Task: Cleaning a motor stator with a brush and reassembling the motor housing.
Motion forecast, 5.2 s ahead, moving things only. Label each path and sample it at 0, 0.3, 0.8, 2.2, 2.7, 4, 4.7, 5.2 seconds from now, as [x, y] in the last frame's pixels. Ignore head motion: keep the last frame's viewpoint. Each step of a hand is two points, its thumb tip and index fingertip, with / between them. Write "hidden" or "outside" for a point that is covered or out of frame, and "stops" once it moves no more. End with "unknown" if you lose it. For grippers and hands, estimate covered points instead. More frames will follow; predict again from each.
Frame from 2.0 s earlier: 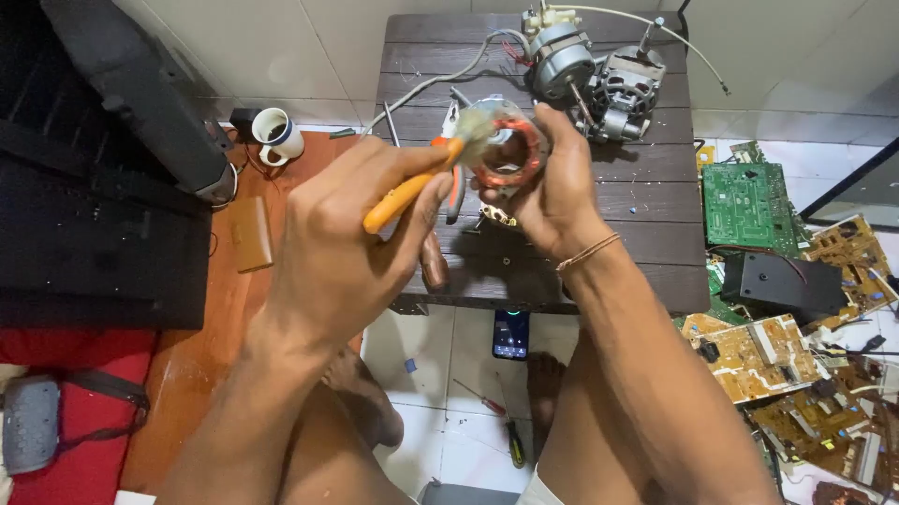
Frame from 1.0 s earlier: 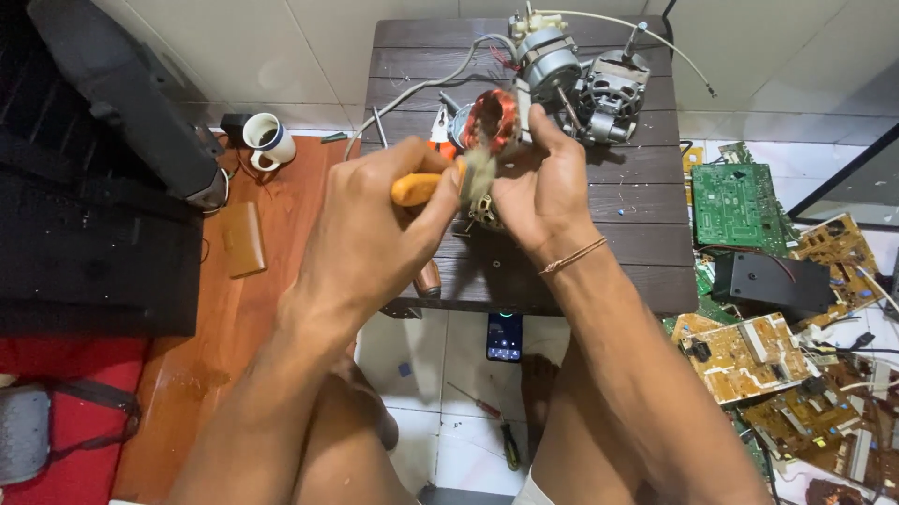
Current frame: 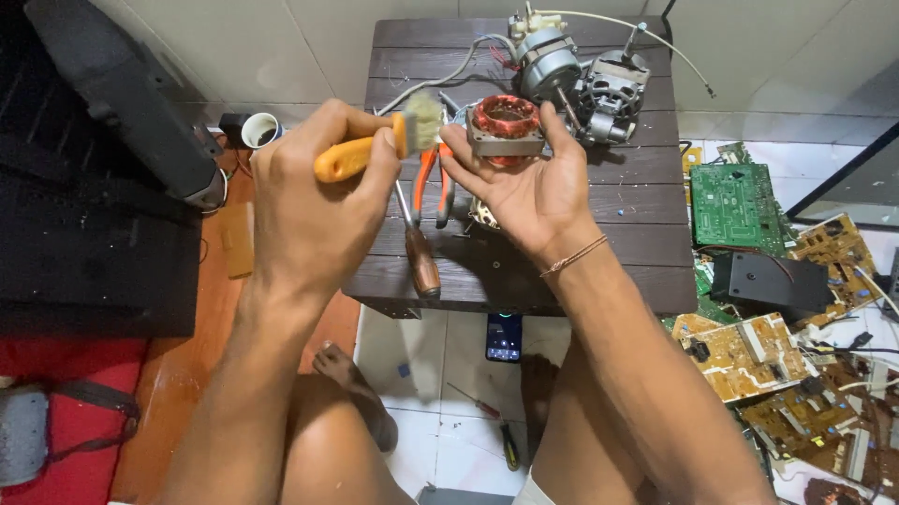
orange-handled paintbrush: [382, 143] [369, 133] [414, 162] [367, 141] [426, 184] [415, 185] [427, 200] [412, 187]
motor stator with red copper windings: [507, 133] [506, 126] [509, 129] [464, 169] [502, 145] [517, 139] [517, 138] [521, 132]
left hand: [383, 140]/[380, 148] [369, 125]/[373, 131] [424, 157]/[420, 168] [372, 135]/[367, 140] [438, 187]/[431, 188] [425, 181]/[420, 191] [437, 194]/[427, 215] [428, 179]/[418, 204]
right hand: [551, 106]/[486, 113] [538, 105]/[487, 107] [527, 117]/[505, 100] [484, 181]/[446, 159] [511, 152]/[501, 145] [527, 150]/[496, 112] [524, 148]/[499, 119] [531, 134]/[504, 109]

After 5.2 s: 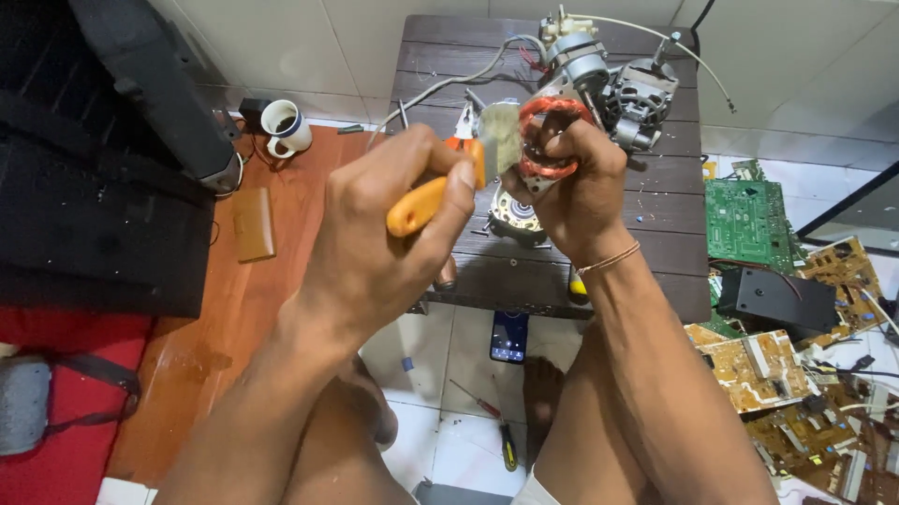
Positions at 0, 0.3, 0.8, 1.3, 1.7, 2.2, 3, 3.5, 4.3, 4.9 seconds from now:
orange-handled paintbrush: [452, 184] [406, 166] [419, 161] [425, 171] [416, 175] [429, 147] [404, 174] [366, 147] [377, 150] [422, 175]
motor stator with red copper windings: [549, 139] [554, 135] [531, 149] [519, 159] [520, 150] [514, 152] [527, 116] [521, 145] [607, 129] [593, 145]
left hand: [469, 176]/[456, 201] [409, 149]/[406, 177] [433, 161]/[436, 157] [422, 193]/[442, 163] [425, 181]/[433, 172] [429, 148]/[431, 145] [431, 160]/[419, 174] [397, 140]/[391, 145] [381, 152]/[383, 142] [431, 201]/[433, 171]
right hand: [559, 142]/[534, 116] [568, 141]/[541, 117] [533, 176]/[504, 130] [530, 182]/[495, 135] [500, 177]/[505, 145] [489, 176]/[492, 142] [504, 136]/[519, 148] [482, 141]/[501, 155] [606, 133]/[592, 126] [604, 133]/[607, 128]

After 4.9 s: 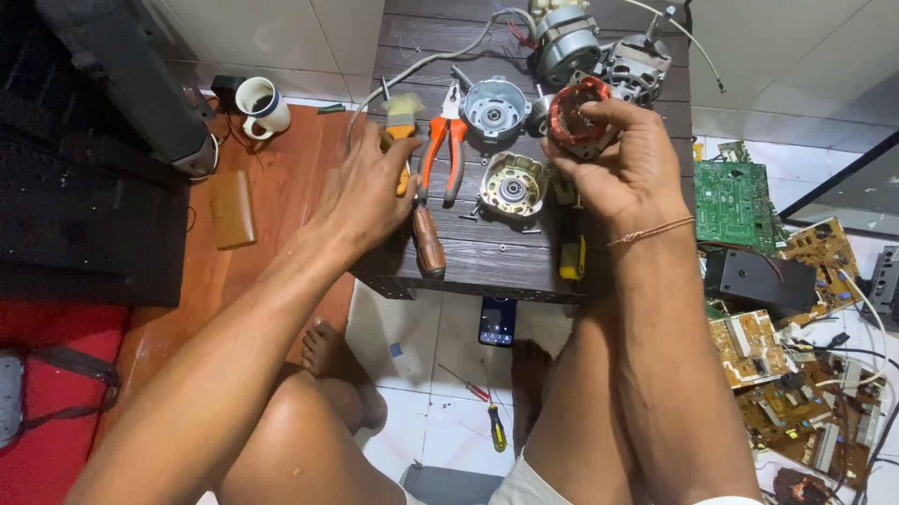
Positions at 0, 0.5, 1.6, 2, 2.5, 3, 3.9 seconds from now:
orange-handled paintbrush: [400, 149] [414, 153] [415, 170] stops
motor stator with red copper windings: [580, 118] [575, 122] [459, 103] [405, 80] [395, 76] [416, 110] [519, 202]
brass-toned motor end cover with bearing: [513, 187] [513, 187] [513, 187] [505, 188] [500, 187] [530, 128] [567, 71]
left hand: [413, 178]/[414, 146] [436, 203]/[415, 165] [480, 138]/[440, 81] [430, 95]/[404, 83] [420, 97]/[402, 83] [429, 132]/[417, 105] [498, 179]/[503, 192]
right hand: [592, 105]/[595, 99] [593, 110]/[583, 99] [530, 85]/[506, 92] [524, 159]/[527, 148] [523, 174]/[531, 156] [567, 119]/[561, 100] [588, 51]/[547, 45]

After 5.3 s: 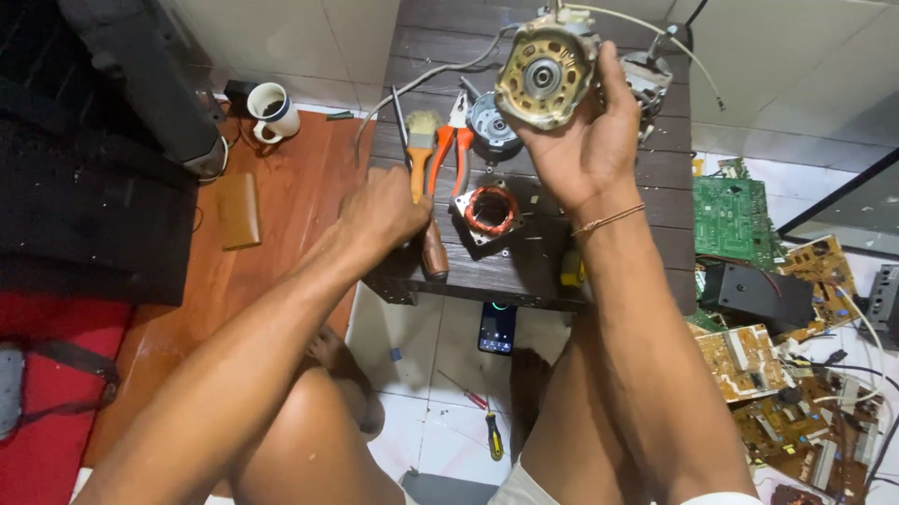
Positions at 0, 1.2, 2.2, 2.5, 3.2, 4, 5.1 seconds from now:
orange-handled paintbrush: [419, 159] [545, 100] [460, 115] [443, 89] [473, 112] [495, 128] [447, 121]
brass-toned motor end cover with bearing: [545, 74] [516, 96] [512, 92] [507, 80] [527, 86] [517, 90] [508, 99]
left hand: [419, 201]/[399, 201] [497, 150]/[517, 104] [421, 114]/[444, 117] [401, 92]/[409, 91] [449, 109]/[454, 113] [500, 137]/[491, 115] [460, 112]/[447, 118]
right hand: [611, 53]/[559, 41] [570, 63]/[524, 66] [556, 77]/[520, 74] [551, 72]/[511, 65] [598, 54]/[531, 44] [592, 54]/[521, 49] [567, 65]/[515, 67]

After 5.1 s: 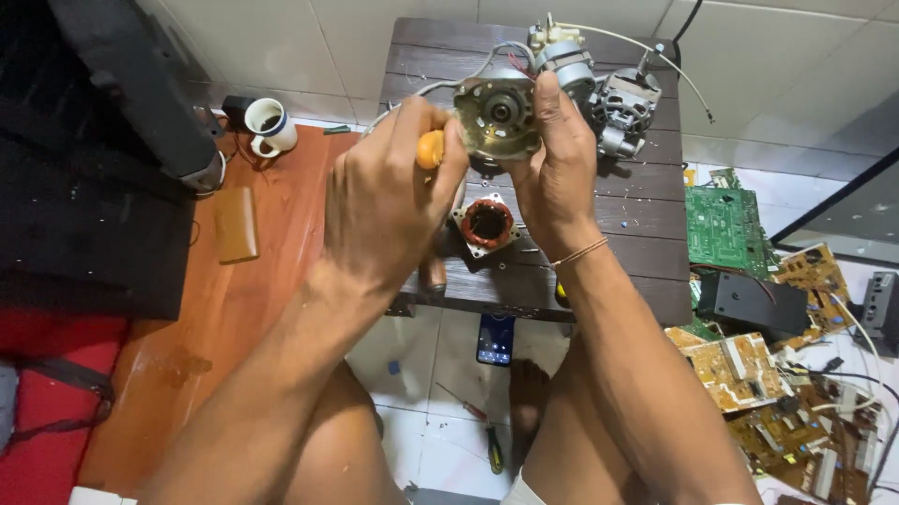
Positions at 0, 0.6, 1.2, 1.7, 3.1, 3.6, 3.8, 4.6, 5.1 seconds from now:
orange-handled paintbrush: [442, 144] [461, 158] [478, 162] [488, 157] [514, 182] [477, 173] [475, 175] [481, 162] [472, 141]
left hand: [453, 129]/[440, 134] [478, 156]/[467, 159] [468, 182]/[483, 156] [492, 201]/[501, 163] [492, 241]/[515, 211] [481, 173]/[491, 162] [482, 161]/[477, 153] [498, 160]/[505, 145] [483, 145]/[496, 123]
right hand: [554, 82]/[505, 84] [543, 86]/[499, 95] [543, 87]/[505, 92] [551, 90]/[507, 89] [566, 97]/[541, 81] [562, 95]/[538, 85] [556, 91]/[521, 91] [563, 91]/[523, 65] [562, 92]/[527, 90]

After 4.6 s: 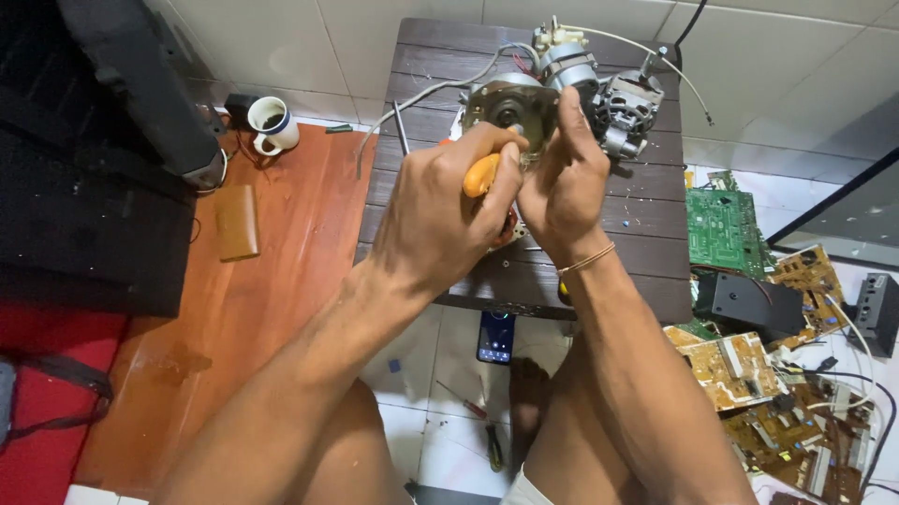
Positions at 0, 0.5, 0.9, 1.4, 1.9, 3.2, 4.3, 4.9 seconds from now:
orange-handled paintbrush: [492, 164] [485, 143] [459, 152] [479, 152] [494, 168] [467, 158] [499, 182] [452, 136]
brass-toned motor end cover with bearing: [508, 118] [512, 117] [508, 123] [504, 119] [518, 118] [504, 120] [508, 119] [525, 108]
left hand: [509, 162]/[515, 148] [496, 147]/[509, 126] [469, 148]/[479, 151] [486, 160]/[494, 132] [502, 180]/[510, 160] [472, 141]/[475, 137] [516, 188]/[524, 181] [466, 140]/[477, 124]
right hand: [572, 95]/[532, 69] [570, 96]/[537, 93] [567, 99]/[523, 98] [562, 94]/[528, 105] [574, 95]/[544, 105] [557, 99]/[532, 109] [563, 99]/[539, 109] [588, 87]/[538, 72]

